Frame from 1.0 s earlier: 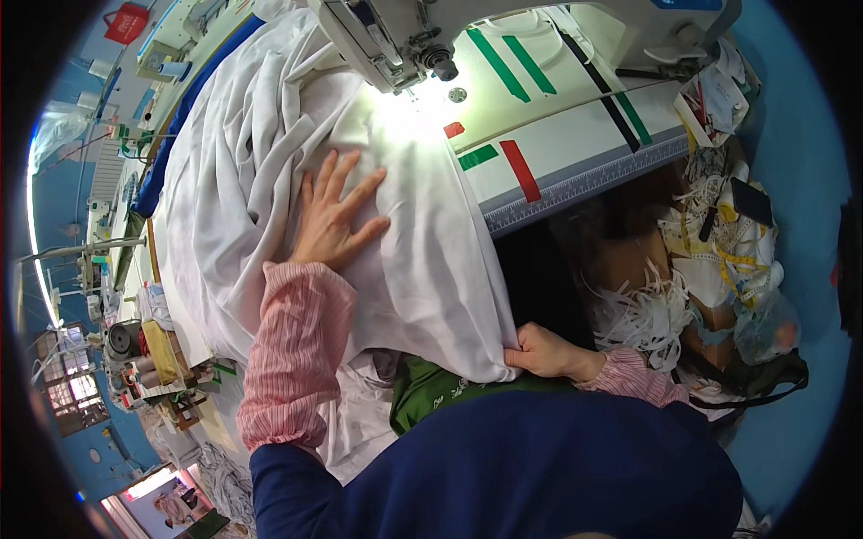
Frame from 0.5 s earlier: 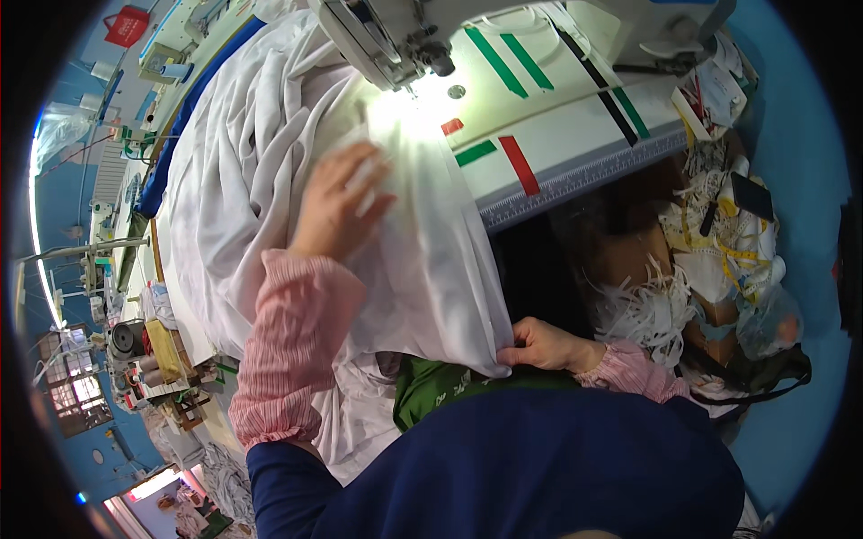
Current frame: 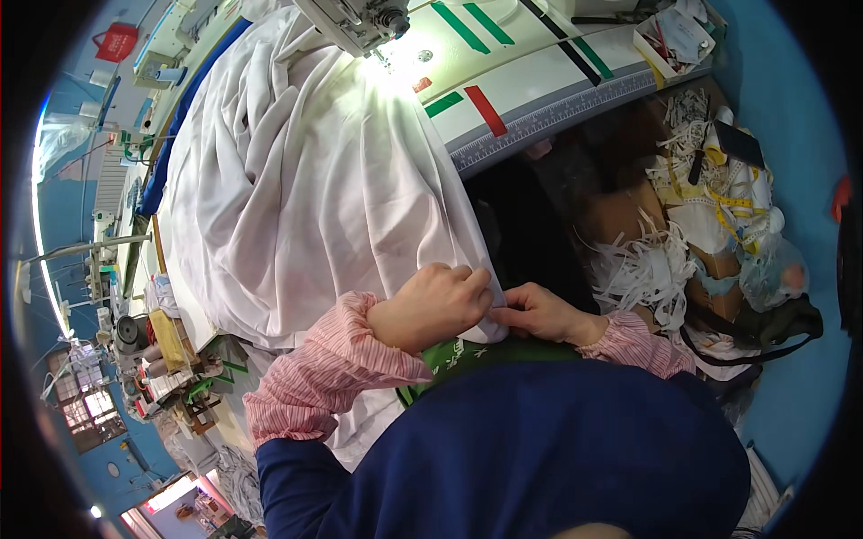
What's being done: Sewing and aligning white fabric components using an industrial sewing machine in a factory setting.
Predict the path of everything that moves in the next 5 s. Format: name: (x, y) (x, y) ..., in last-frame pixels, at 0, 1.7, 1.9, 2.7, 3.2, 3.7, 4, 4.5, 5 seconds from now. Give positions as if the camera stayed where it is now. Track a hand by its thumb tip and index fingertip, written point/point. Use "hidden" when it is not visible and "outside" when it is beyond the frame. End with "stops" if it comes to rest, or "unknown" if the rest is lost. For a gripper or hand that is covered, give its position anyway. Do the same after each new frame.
large white fabric: (324, 186) (315, 152) (314, 152) (311, 158) (311, 159) (313, 157) (307, 145) (285, 119) (256, 113)
left hand: (470, 309)/(473, 299) (429, 173)/(423, 135) (426, 164)/(420, 125) (412, 144)/(405, 107) (428, 159)/(423, 116) (423, 151)/(419, 108) (408, 126)/(400, 93) (376, 86)/(369, 69) (356, 42)/(349, 27)
right hand: (491, 318)/(494, 329) (505, 240)/(495, 230) (503, 233)/(491, 222) (515, 275)/(507, 265) (524, 299)/(514, 289) (522, 285)/(512, 274) (513, 247)/(501, 235) (483, 189)/(469, 175) (446, 134)/(431, 124)

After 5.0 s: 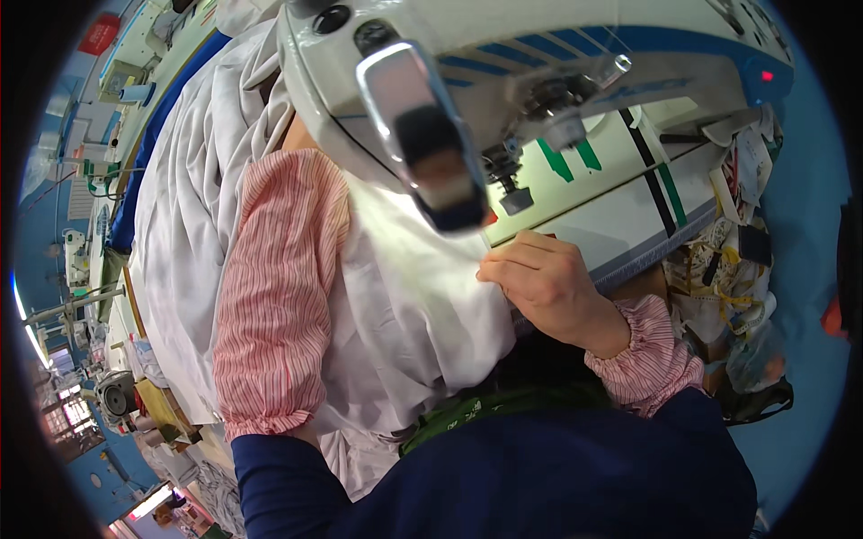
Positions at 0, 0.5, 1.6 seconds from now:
large white fabric: (240, 216) (239, 224) (275, 359)
left hand: (373, 96)/(363, 67) (367, 61)/(349, 39) (318, 390)/(307, 377)
right hand: (501, 278)/(489, 273) (501, 219)/(485, 217) (482, 377)/(477, 366)

